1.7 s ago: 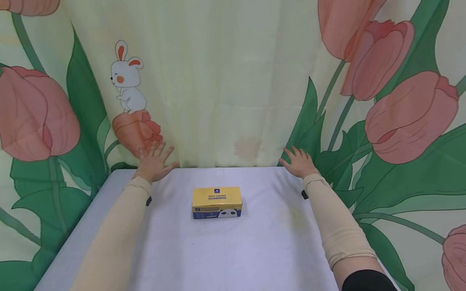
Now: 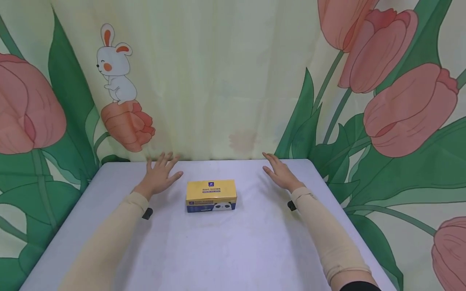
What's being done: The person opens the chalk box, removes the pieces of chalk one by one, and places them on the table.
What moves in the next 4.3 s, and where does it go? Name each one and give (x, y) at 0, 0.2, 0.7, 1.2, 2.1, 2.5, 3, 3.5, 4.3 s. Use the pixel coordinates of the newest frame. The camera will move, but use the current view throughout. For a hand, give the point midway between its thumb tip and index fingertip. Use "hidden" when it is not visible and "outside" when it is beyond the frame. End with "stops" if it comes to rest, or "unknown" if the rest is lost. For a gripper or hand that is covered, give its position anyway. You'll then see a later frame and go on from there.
left hand: (182, 164) (183, 168) (192, 181) (197, 188) (202, 195) (202, 195) (203, 195) (202, 194) (202, 170)
right hand: (265, 160) (260, 164) (245, 177) (238, 189) (237, 190) (237, 191) stops

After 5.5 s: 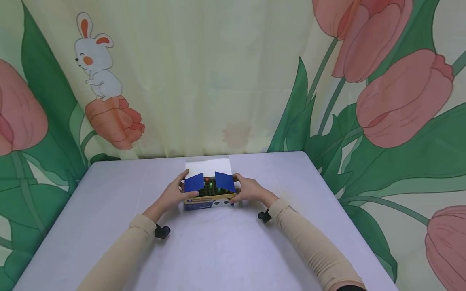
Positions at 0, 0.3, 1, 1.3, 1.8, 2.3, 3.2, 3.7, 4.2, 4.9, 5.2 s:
orange chalk stick: hidden hidden (233, 190) (233, 190) (233, 190) (233, 189) (234, 188) (234, 186) (234, 182) (243, 167) (257, 162)
left hand: (195, 181) (194, 180) (179, 180) (181, 183) (199, 180) (204, 184) stops
right hand: (231, 190) (230, 185) (246, 173) (244, 183) (240, 186) (231, 189) (235, 191) (235, 185) (235, 177) (248, 160) (264, 155)

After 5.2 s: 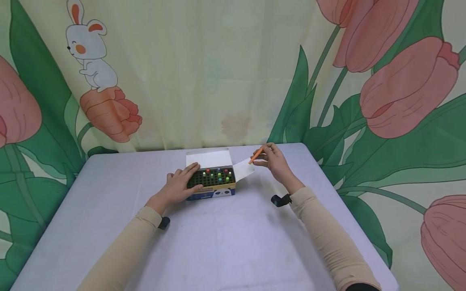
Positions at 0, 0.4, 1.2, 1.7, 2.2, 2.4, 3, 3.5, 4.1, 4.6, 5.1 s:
orange chalk stick: (256, 154) (281, 163) (285, 172) (287, 177) (288, 178) stops
right hand: (264, 147) (280, 152) (283, 170) (289, 172) (288, 172) (288, 171) (263, 150) (230, 157) (231, 174) stops

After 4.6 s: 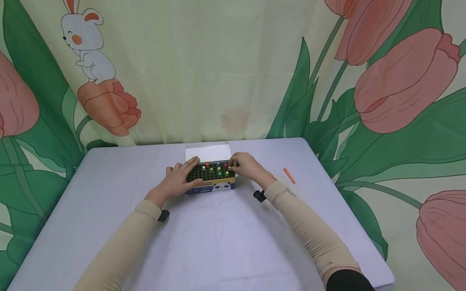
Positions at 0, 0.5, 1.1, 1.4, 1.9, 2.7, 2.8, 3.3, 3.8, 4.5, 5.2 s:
light green chalk stick: (230, 168) (229, 167) (229, 166) (229, 165) (229, 165) (230, 163) (230, 163) (231, 162) (235, 157) (248, 157) (269, 160)
right hand: (231, 169) (230, 169) (230, 167) (230, 165) (230, 163) (231, 157) (232, 157) (234, 153) (238, 147) (249, 146) (270, 151)

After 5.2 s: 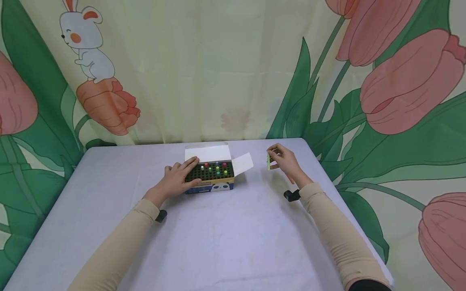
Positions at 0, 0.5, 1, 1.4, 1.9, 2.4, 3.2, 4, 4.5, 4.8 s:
light green chalk stick: (269, 161) (279, 169) (285, 176) stops
right hand: (270, 151) (280, 159) (284, 167) (287, 168) (290, 169) (291, 168) (285, 135) (233, 141) (225, 161) (226, 166)

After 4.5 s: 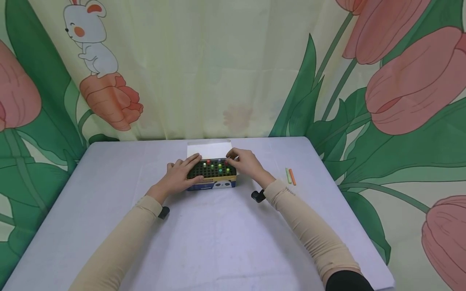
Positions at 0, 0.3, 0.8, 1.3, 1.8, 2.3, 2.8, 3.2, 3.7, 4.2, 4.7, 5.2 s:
pink-red chalk stick: (226, 162) (227, 162) (228, 161) (228, 160) (228, 160) (229, 159) (231, 156) (233, 155) (245, 156) (256, 155) (274, 160) (285, 171)
right hand: (228, 159) (228, 164) (228, 163) (228, 160) (229, 157) (230, 154) (231, 146) (232, 146) (244, 144) (259, 144) (276, 151) (286, 160)

